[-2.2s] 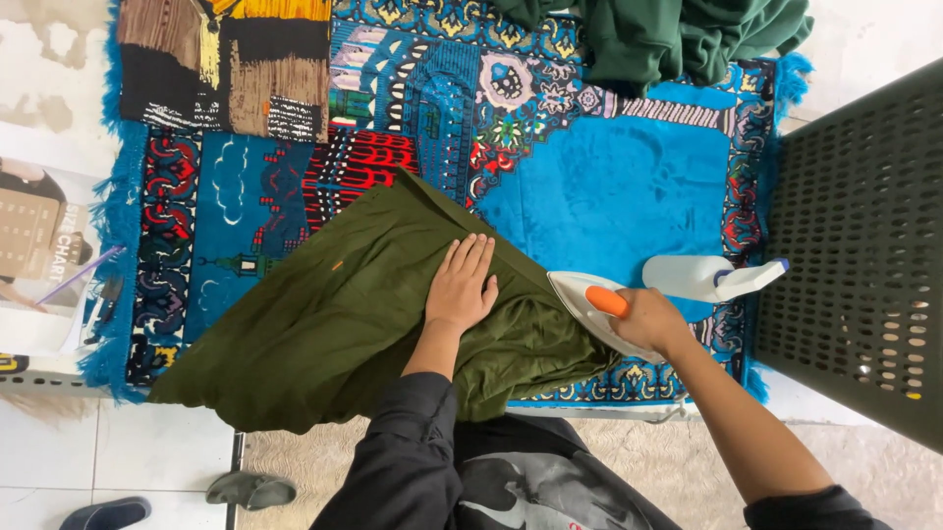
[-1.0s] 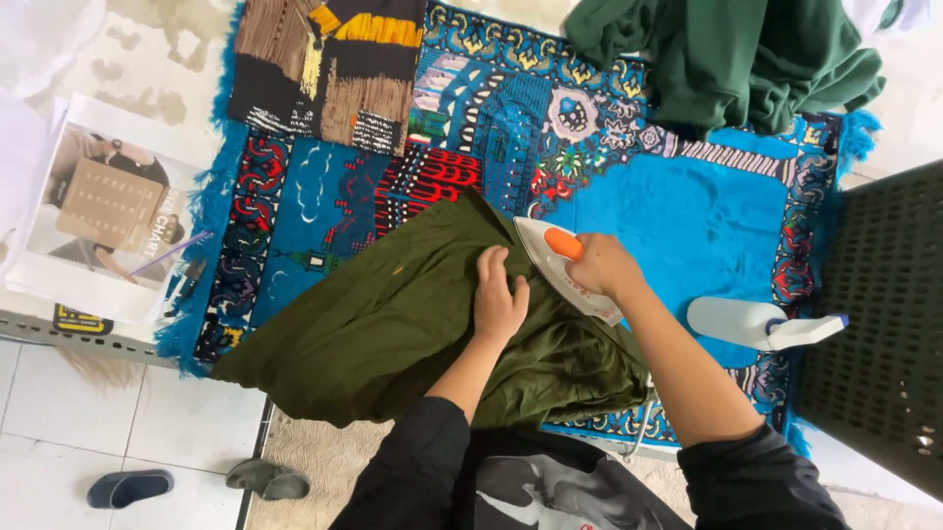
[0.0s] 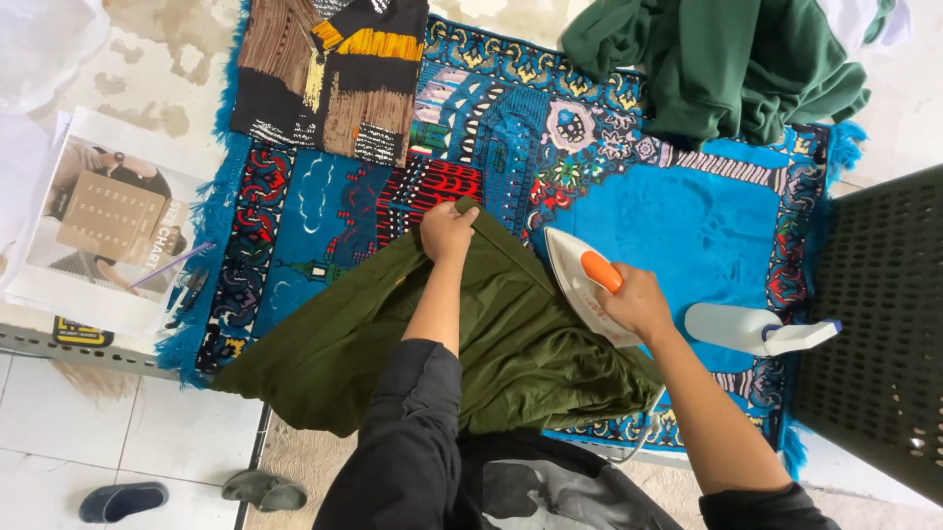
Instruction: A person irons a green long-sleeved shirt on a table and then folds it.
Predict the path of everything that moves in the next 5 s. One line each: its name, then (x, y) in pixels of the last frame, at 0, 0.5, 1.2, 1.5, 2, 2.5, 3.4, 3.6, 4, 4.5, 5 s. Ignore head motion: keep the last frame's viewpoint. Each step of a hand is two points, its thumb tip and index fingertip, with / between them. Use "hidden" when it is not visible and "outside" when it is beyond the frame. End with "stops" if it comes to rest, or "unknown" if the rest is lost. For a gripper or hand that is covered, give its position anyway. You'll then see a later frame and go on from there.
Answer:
white and orange iron: (594, 286) (617, 303) (558, 279) (559, 279) (530, 257) (506, 233) (558, 269) (586, 288) (625, 328) (685, 392) (727, 464)
left hand: (476, 212)/(464, 209) (471, 207)/(460, 202) (468, 208)/(461, 204) (467, 204)/(459, 201) (466, 205)/(456, 198) (452, 247)/(449, 216) stops
right hand: (600, 295)/(603, 279) (622, 308)/(626, 295) (561, 279)/(565, 266) (559, 285)/(567, 270) (530, 259)/(542, 249) (505, 231)/(518, 222) (562, 273)/(574, 264) (591, 293)/(601, 284) (633, 332)/(639, 326) (690, 402)/(695, 395) (726, 461)/(732, 458)

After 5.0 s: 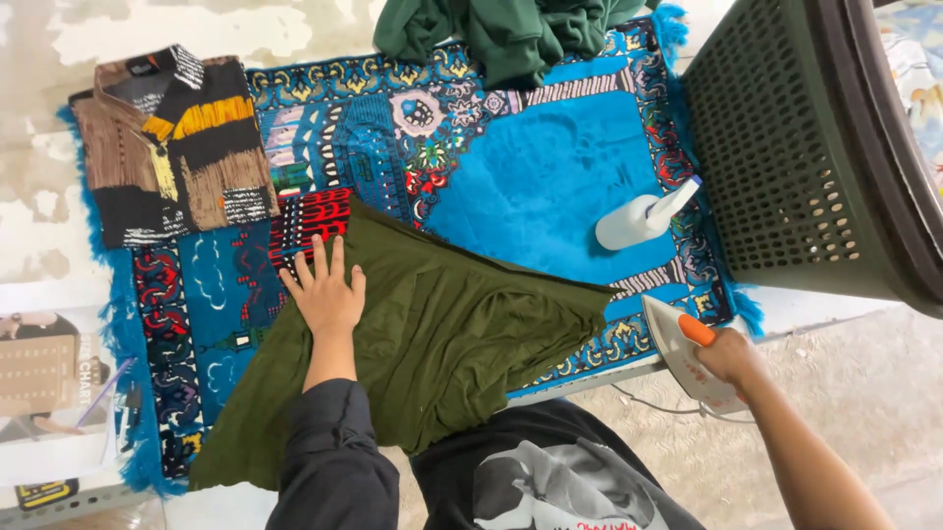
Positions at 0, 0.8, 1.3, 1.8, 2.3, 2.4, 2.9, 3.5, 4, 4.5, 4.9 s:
olive green long-sleeved shirt: (398, 336) (392, 337) (398, 334) (397, 350) (400, 358) (402, 365) (417, 372) (392, 410) (413, 411) (388, 456) (437, 516)
white and orange iron: (693, 353) (703, 311) stops
left hand: (356, 270)/(337, 239) (485, 258)/(486, 261) (484, 261)/(484, 266) (489, 278)/(497, 256) (429, 293)/(422, 278) (410, 296)/(406, 283) (287, 353)/(287, 336) (51, 514)/(50, 488) outside outside outside
right hand: (690, 351)/(699, 347) (688, 323)/(698, 318) (645, 377)/(656, 370) (535, 292)/(541, 278) (563, 316)/(571, 314) (569, 322)/(577, 320) (586, 307)/(586, 300) (636, 269)/(624, 248) (599, 420)/(596, 409) (571, 455)/(573, 453) outside

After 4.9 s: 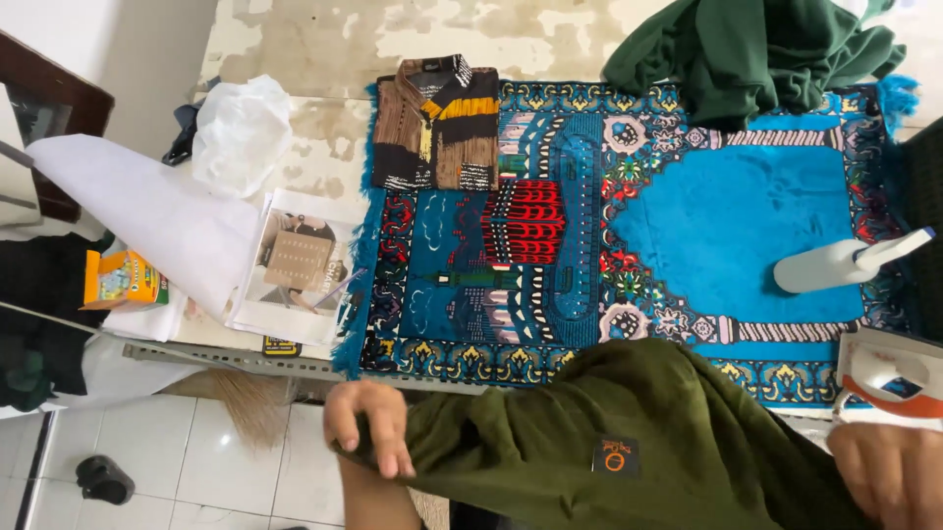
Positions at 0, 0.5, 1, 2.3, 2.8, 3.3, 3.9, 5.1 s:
olive green long-sleeved shirt: (626, 442) (591, 418) (583, 349) (566, 355) (531, 358) (546, 365) (565, 370) (598, 378)
left hand: (369, 385)/(379, 398) (573, 369)/(578, 356) (399, 294)/(398, 288) (544, 373)/(551, 371) (477, 426)/(488, 408) (472, 321)/(445, 313) (529, 343)/(519, 328) (539, 362)/(535, 350)
right hand: (897, 503)/outside (596, 387)/(590, 363) (798, 318)/(806, 314) (720, 325)/(713, 328) (562, 318)/(545, 291) (569, 318)/(567, 310) (597, 363)/(589, 348) (553, 425)/(553, 433)

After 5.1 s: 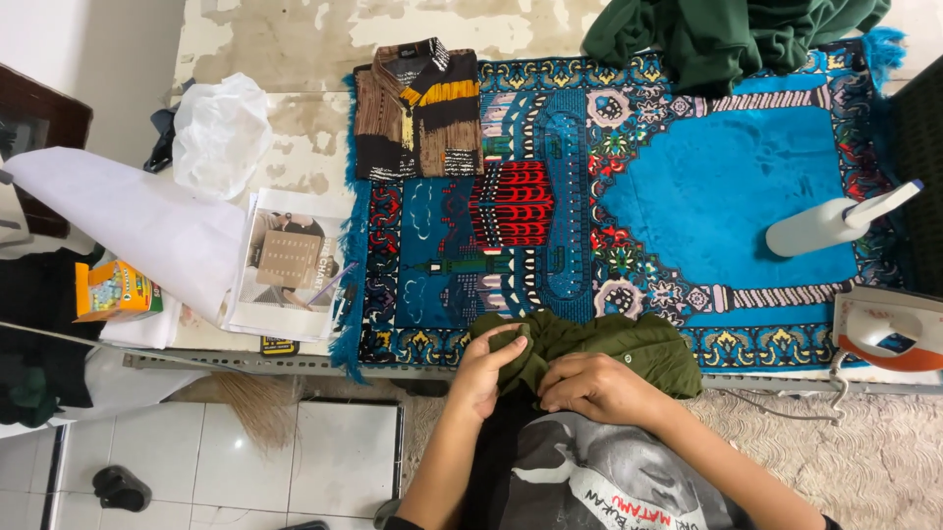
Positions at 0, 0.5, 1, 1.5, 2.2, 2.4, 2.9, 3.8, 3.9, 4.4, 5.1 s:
olive green long-sleeved shirt: (586, 350) (590, 343) (587, 344) (588, 348) (589, 350) (589, 350) (590, 348) (586, 349) (586, 350) (571, 338) (546, 323)
left hand: (528, 339)/(524, 327) (541, 347)/(543, 322) (553, 373)/(549, 332) (553, 385)/(548, 335) (543, 366)/(542, 357) (550, 370)/(548, 360) (549, 375)/(544, 363) (552, 369)/(559, 342) (556, 369)/(556, 336) (495, 352)/(485, 333) (399, 342)/(398, 299)
right hand: (542, 399)/(543, 406) (551, 378)/(550, 383) (555, 362)/(559, 367) (552, 367)/(561, 368) (554, 370)/(564, 371) (554, 367)/(567, 370) (548, 375)/(555, 367) (566, 352)/(576, 356) (568, 347)/(575, 350) (583, 358)/(598, 346) (717, 255)/(700, 246)

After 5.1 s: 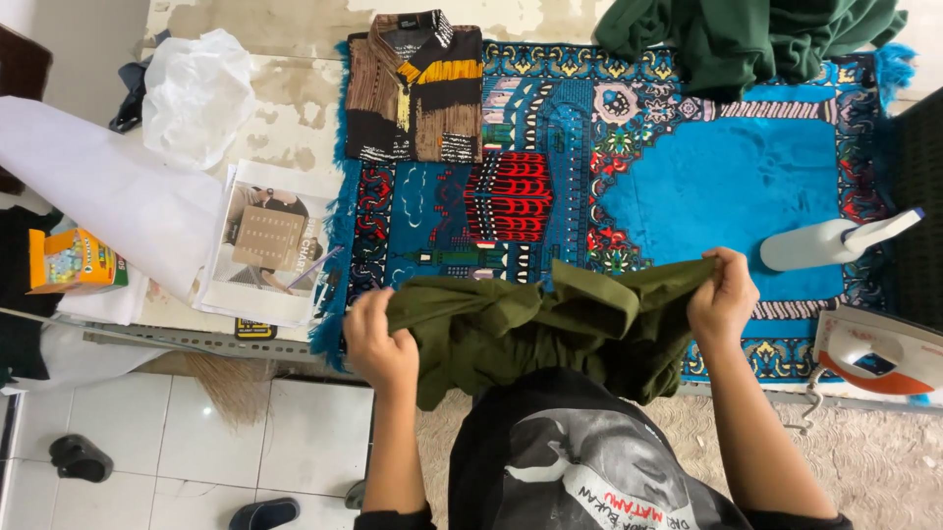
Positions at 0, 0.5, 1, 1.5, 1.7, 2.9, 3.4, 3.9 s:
left hand: (390, 337)/(393, 293) (477, 329)/(467, 319) (409, 313)/(411, 286) (298, 364)/(311, 347) (357, 383)/(356, 408) (487, 358)/(489, 360) (524, 376)/(522, 367) (513, 364)/(513, 365)
right hand: (721, 270)/(705, 259) (624, 314)/(624, 303) (659, 296)/(660, 280) (716, 338)/(697, 322) (686, 376)/(681, 354) (671, 321)/(668, 317) (676, 299)/(676, 296) (693, 294)/(693, 297)

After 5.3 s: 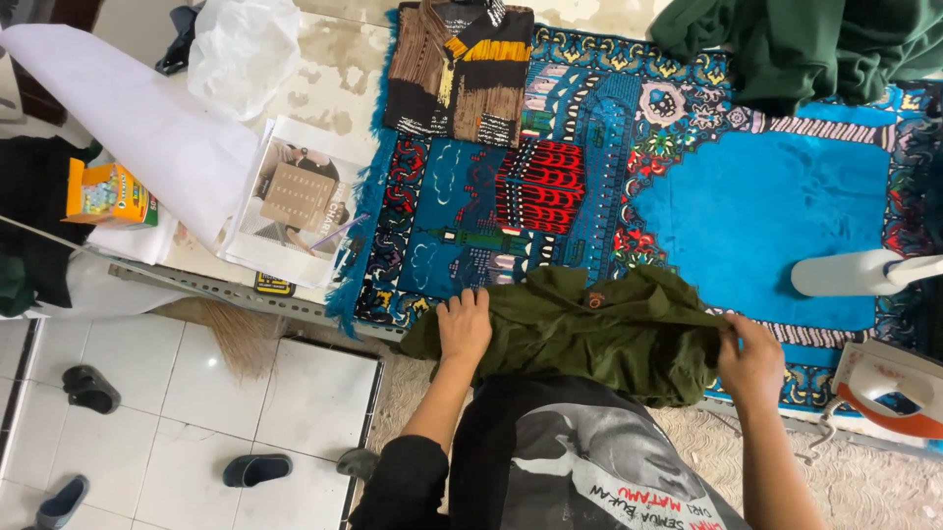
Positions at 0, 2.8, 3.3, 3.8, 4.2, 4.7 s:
olive green long-sleeved shirt: (575, 336) (547, 329) (654, 320) (576, 309) (606, 198) (662, 146)
right hand: (728, 330)/(723, 315) (683, 323)/(664, 324) (685, 402)/(663, 399) unknown

